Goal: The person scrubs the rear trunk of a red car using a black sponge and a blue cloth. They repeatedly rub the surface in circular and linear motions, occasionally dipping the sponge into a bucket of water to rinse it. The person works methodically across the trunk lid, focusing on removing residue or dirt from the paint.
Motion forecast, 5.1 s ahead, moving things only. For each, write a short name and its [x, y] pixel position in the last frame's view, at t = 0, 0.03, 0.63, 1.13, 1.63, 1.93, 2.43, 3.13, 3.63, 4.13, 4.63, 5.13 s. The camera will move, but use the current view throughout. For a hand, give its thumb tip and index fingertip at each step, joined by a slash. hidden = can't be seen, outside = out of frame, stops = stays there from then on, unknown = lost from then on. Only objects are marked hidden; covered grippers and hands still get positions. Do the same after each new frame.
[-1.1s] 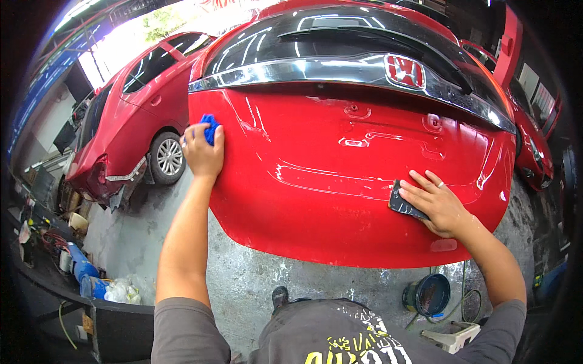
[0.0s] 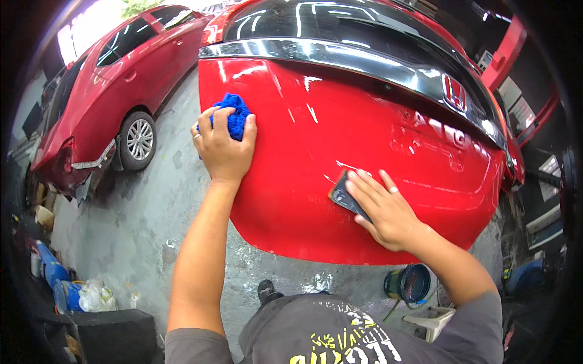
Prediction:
black sanding sponge: [351, 197] [347, 194] [299, 125] [273, 88] [263, 90] [273, 85] [296, 94] [374, 124] [380, 175] [385, 117] [373, 124] [341, 147]
right hand: [346, 211]/[341, 175] [341, 205]/[337, 169] [303, 149]/[307, 114] [277, 113]/[281, 79] [272, 117]/[272, 81] [279, 112]/[282, 79] [303, 118]/[308, 86] [369, 142]/[365, 107] [374, 190]/[378, 161] [357, 134]/[371, 110] [350, 148]/[360, 120] [317, 166]/[323, 131]

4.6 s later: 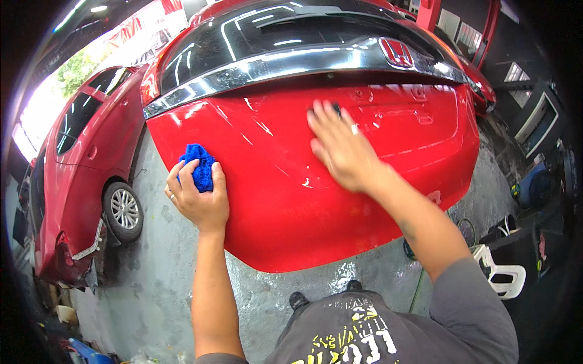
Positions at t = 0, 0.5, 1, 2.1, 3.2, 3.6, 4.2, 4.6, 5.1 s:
blue cloth: [198, 168] [195, 170] [201, 170] [199, 169] [197, 171] [195, 171] [197, 167] [271, 177] [405, 158]
black sanding sponge: [330, 118] [308, 152] [304, 164] [261, 117] [279, 157] [246, 146] [301, 183] [458, 269] [411, 333]
left hand: [214, 164]/[197, 161] [215, 166]/[196, 163] [218, 165]/[199, 163] [219, 167]/[201, 163] [214, 168]/[198, 165] [213, 169]/[195, 165] [216, 165]/[197, 160] [280, 182]/[275, 174] [410, 160]/[402, 156]
right hand: [317, 150]/[316, 119] [292, 180]/[285, 145] [294, 190]/[283, 156] [281, 139]/[256, 115] [289, 169]/[260, 141] [265, 171]/[245, 137] [315, 204]/[305, 170] [455, 274]/[456, 266] [411, 335]/[415, 336]

